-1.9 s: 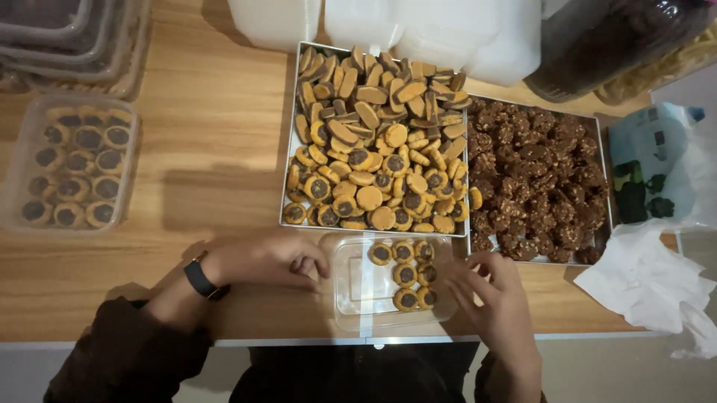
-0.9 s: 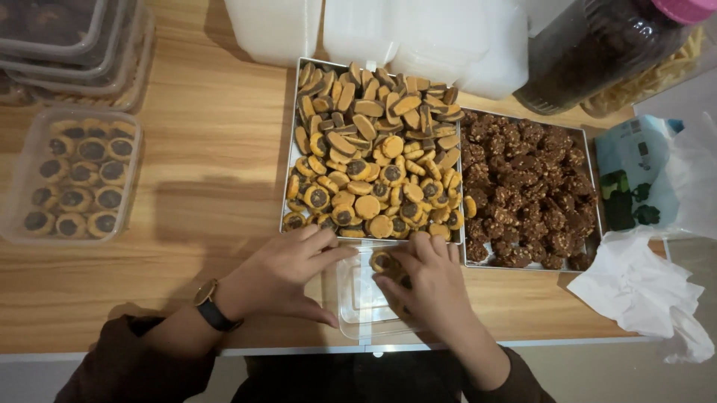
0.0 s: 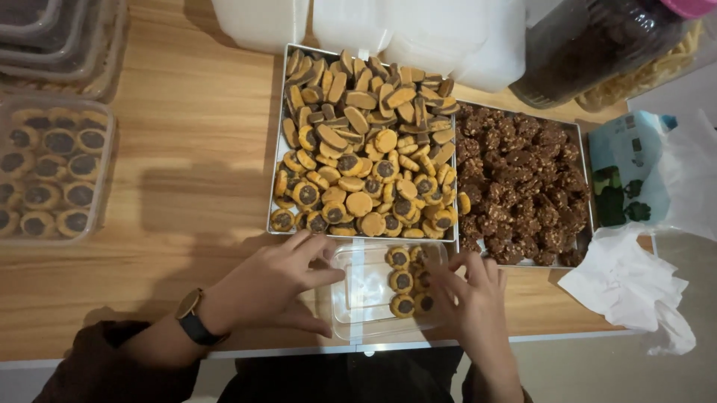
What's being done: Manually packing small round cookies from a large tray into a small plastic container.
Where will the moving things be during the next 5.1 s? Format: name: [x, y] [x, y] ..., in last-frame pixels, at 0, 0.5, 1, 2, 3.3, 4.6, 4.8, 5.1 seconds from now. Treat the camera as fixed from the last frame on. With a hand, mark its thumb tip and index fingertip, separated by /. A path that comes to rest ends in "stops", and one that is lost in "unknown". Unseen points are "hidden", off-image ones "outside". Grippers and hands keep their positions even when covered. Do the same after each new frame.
round chocolate-centered cookie: hidden hidden hidden hidden [407, 180] [375, 265] stops
left hand: [336, 338]/[337, 281] [340, 338]/[325, 307] [339, 336]/[326, 302] [339, 336]/[332, 301] [320, 319]/[332, 254] [337, 308]/[331, 275] stops
right hand: [432, 282]/[428, 263] [416, 266]/[435, 255] [418, 291]/[449, 275] [400, 314]/[434, 265] [398, 192]/[402, 172] [374, 282]/[374, 252] [377, 284]/[375, 248] [371, 295]/[370, 279]

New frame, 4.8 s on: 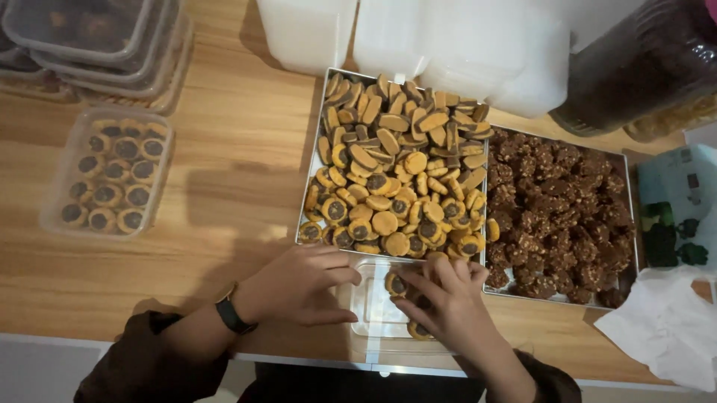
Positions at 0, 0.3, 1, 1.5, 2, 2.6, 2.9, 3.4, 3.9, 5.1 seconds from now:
left hand: [357, 320]/[352, 287] [358, 322]/[353, 288] [358, 319]/[353, 288] [357, 323]/[372, 276] [295, 292]/[308, 214] [256, 225]/[280, 197] [285, 218]/[289, 185] [284, 217]/[287, 185] [273, 203]/[273, 170] [273, 200]/[275, 166]
right hand: [397, 304]/[397, 268] [390, 314]/[390, 298] [399, 309]/[396, 288] [401, 311]/[390, 284] [435, 309]/[432, 286] [431, 166]/[423, 165] [413, 156]/[408, 164] [361, 202]/[363, 205] [324, 218]/[326, 190] [372, 207]/[390, 201]

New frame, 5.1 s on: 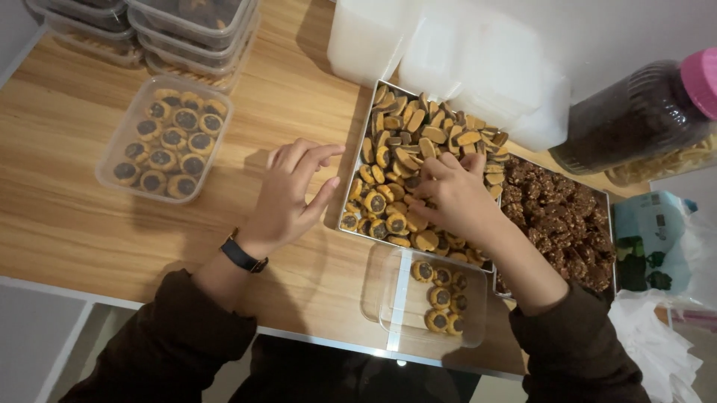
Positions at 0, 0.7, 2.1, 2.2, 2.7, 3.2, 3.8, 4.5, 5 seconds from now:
round chocolate-centered cookie: [414, 200] [451, 296] [413, 294] [413, 294] [413, 294] [413, 294] [412, 295] [416, 292] [422, 291]
left hand: [337, 179]/[345, 149] [347, 199]/[356, 174] [346, 190]/[353, 183] [346, 190]/[352, 183] [348, 191]/[356, 184] [348, 192]/[356, 185] [351, 193]/[357, 186] [378, 326]/[403, 243] [378, 324]/[401, 250]
right hand: [408, 203]/[425, 200] [454, 310]/[456, 285] [441, 301]/[454, 293] [461, 299]/[470, 302] [488, 297]/[497, 287] [476, 305]/[488, 320] [404, 315]/[421, 288] [409, 312]/[441, 275] [409, 298]/[441, 270]

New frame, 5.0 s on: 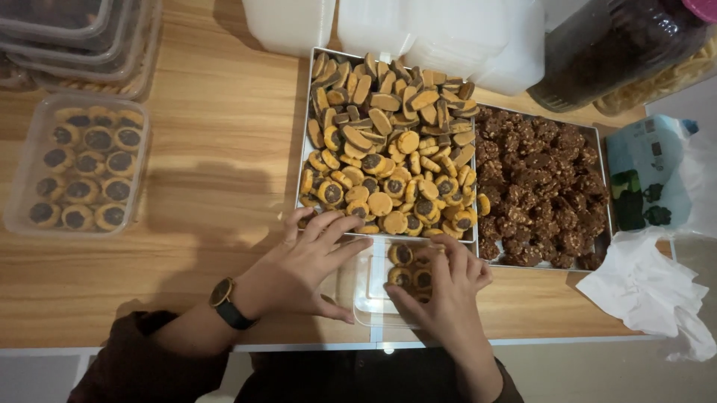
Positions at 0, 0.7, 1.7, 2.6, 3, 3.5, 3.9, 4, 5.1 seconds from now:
round chocolate-centered cookie: [484, 205] [484, 205] [484, 205] [484, 205] [480, 205] [476, 211] [468, 203] [468, 202] [434, 258]
left hand: [355, 325]/[370, 241] [362, 323]/[367, 247] [357, 319]/[363, 250] [312, 228]/[303, 161] [303, 217]/[295, 162] [299, 210]/[292, 163] [299, 210]/[288, 160] [299, 211]/[289, 162] [299, 202]/[286, 156]
right hand: [387, 289]/[419, 253] [394, 290]/[391, 265] [404, 303]/[398, 276] [496, 196]/[503, 178] [489, 215]/[500, 213] [498, 218]/[500, 210] [484, 208]/[480, 205] [486, 206]/[478, 204] [438, 272]/[432, 251]

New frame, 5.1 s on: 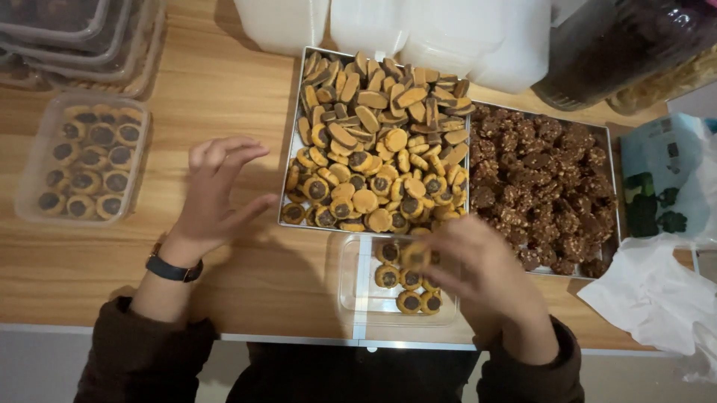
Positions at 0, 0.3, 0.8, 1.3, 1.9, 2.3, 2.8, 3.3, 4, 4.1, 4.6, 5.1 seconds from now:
round chocolate-centered cookie: [416, 256] [387, 301] stops
left hand: [277, 197]/[266, 151] [280, 194]/[268, 150] [282, 195]/[271, 152] [312, 236]/[299, 182] [358, 337]/[387, 243] [360, 337]/[388, 246] [360, 339]/[390, 245] [357, 338]/[386, 247] [355, 337]/[386, 246] [357, 336]/[386, 245] [356, 336]/[385, 248] [356, 323]/[371, 231]
right hand: [415, 270]/[410, 249] [395, 306]/[386, 291] [390, 321]/[383, 302] [399, 292]/[394, 282] [442, 288]/[433, 265] [444, 275]/[432, 261] [431, 272]/[423, 265] [404, 283]/[391, 264] [432, 293]/[416, 281] [429, 295]/[410, 278] [438, 293]/[429, 278] [429, 297]/[438, 284]

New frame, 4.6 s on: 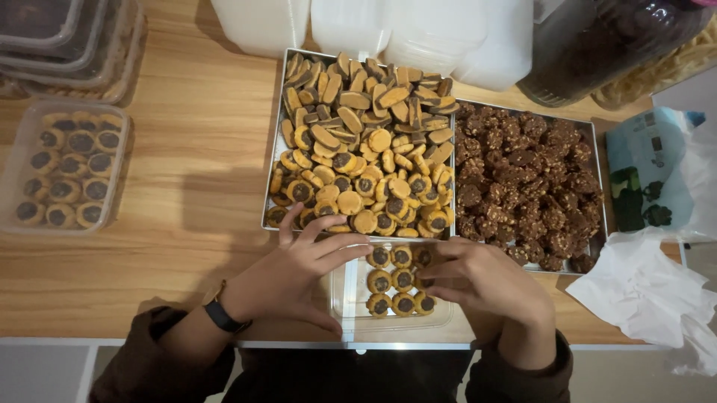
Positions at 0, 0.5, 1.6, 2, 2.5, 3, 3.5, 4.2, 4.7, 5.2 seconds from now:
round chocolate-centered cookie: hidden [442, 180] [442, 182] [442, 189] [353, 264] [347, 269] [347, 270] [353, 263] stops
left hand: [343, 340]/[371, 251] [341, 327]/[354, 234] [344, 318]/[351, 232] [339, 321]/[345, 239] stops
right hand: [425, 295]/[416, 280] [417, 299]/[426, 285] [439, 196]/[451, 170] [439, 201]/[453, 176] [357, 277]/[354, 248] [353, 287]/[346, 258] [359, 293]/[351, 282] [357, 295]/[351, 274] [363, 288]/[358, 275] [359, 293]/[355, 283]

